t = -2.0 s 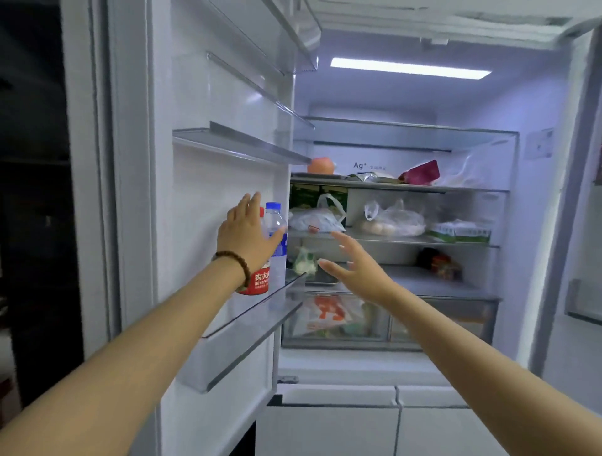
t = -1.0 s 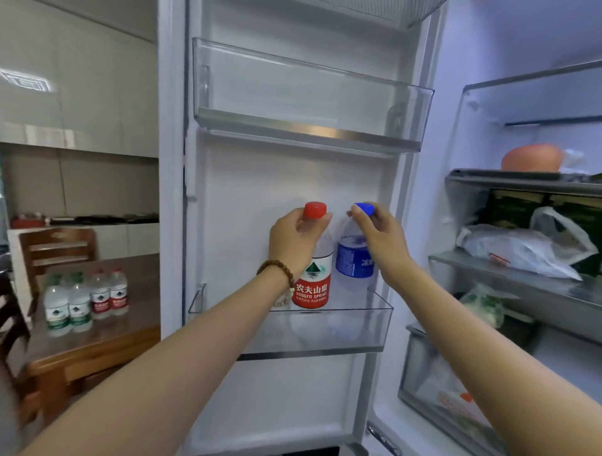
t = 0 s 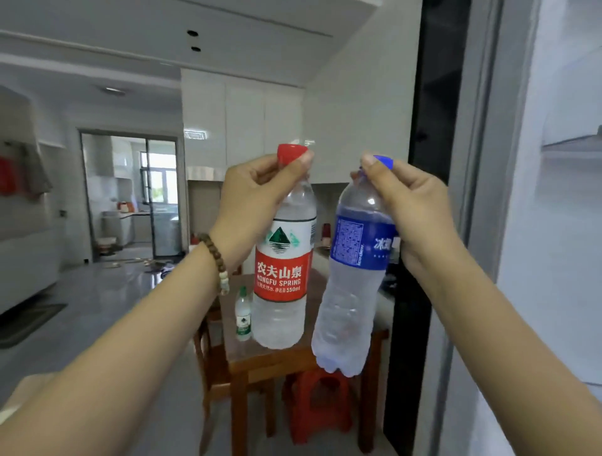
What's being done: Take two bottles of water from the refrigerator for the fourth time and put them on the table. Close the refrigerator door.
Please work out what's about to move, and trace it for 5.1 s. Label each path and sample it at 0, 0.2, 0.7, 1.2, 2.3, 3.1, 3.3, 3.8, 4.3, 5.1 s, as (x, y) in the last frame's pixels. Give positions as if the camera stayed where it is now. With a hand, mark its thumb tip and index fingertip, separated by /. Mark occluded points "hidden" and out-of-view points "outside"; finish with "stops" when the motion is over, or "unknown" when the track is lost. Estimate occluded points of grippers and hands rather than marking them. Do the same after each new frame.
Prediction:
red-capped water bottle: (284, 249) (233, 264) (256, 277) (271, 294) (269, 317) (269, 319) (269, 322) (269, 322) hidden hidden
blue-capped water bottle: (356, 265) (292, 272) (291, 273) (296, 294) (283, 315) (284, 315) (283, 318) (283, 318) hidden hidden
plain white refrigerator door: (531, 244) (531, 244) (531, 244) (531, 244) (531, 244) (531, 244) (531, 244) (531, 244) (531, 244) outside
left hand: (309, 156)/(312, 162) (253, 197)/(255, 194) (265, 243)/(263, 239) (277, 268)/(274, 266) (274, 293)/(270, 290) (273, 291)/(271, 292) (273, 284)/(272, 285) (316, 262)/(318, 256) (396, 257)/(414, 244) (472, 292)/(505, 246)
right hand: (362, 159)/(357, 163) (285, 197)/(289, 195) (281, 241)/(285, 235) (288, 269)/(292, 265) (277, 292)/(281, 288) (281, 288)/(281, 288) (279, 287)/(281, 287) (335, 264)/(348, 259) (379, 241)/(401, 214) (485, 304)/(546, 249)

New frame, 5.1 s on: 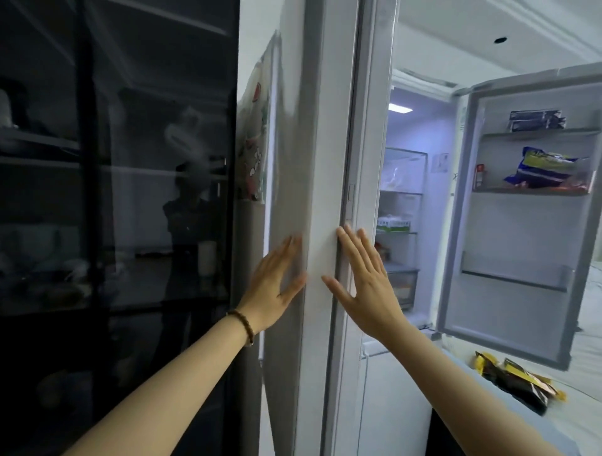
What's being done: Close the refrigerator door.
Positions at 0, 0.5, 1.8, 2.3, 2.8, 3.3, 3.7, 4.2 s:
plain white refrigerator door: (315, 221) (342, 213) (273, 206) (255, 205) (250, 207) stops
white refrigerator door with energy label: (522, 216) (522, 216) (522, 216) (522, 216) (522, 216) (522, 216) (534, 216) (531, 218)
left hand: (308, 272)/(300, 231) (372, 249)/(368, 221) (358, 232)/(358, 213) (360, 232)/(355, 214) (423, 253)/(411, 238) (550, 250)/(527, 235) (596, 242)/(576, 229) outside/(572, 214)
right hand: (323, 275)/(340, 227) (388, 253)/(417, 224) (368, 228)/(380, 215) (369, 230)/(380, 216) (459, 245)/(461, 226) (589, 238)/outside (600, 239)/(589, 233) outside/(594, 238)

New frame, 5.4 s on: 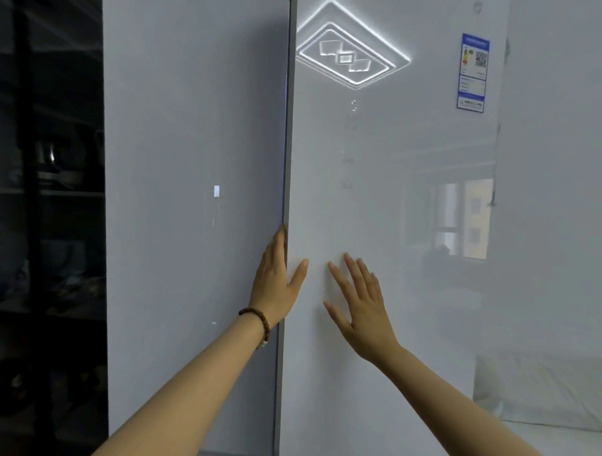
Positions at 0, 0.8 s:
left hand: (307, 257)/(280, 222) (310, 262)/(297, 235)
right hand: (325, 300)/(332, 262) (326, 283)/(326, 258)

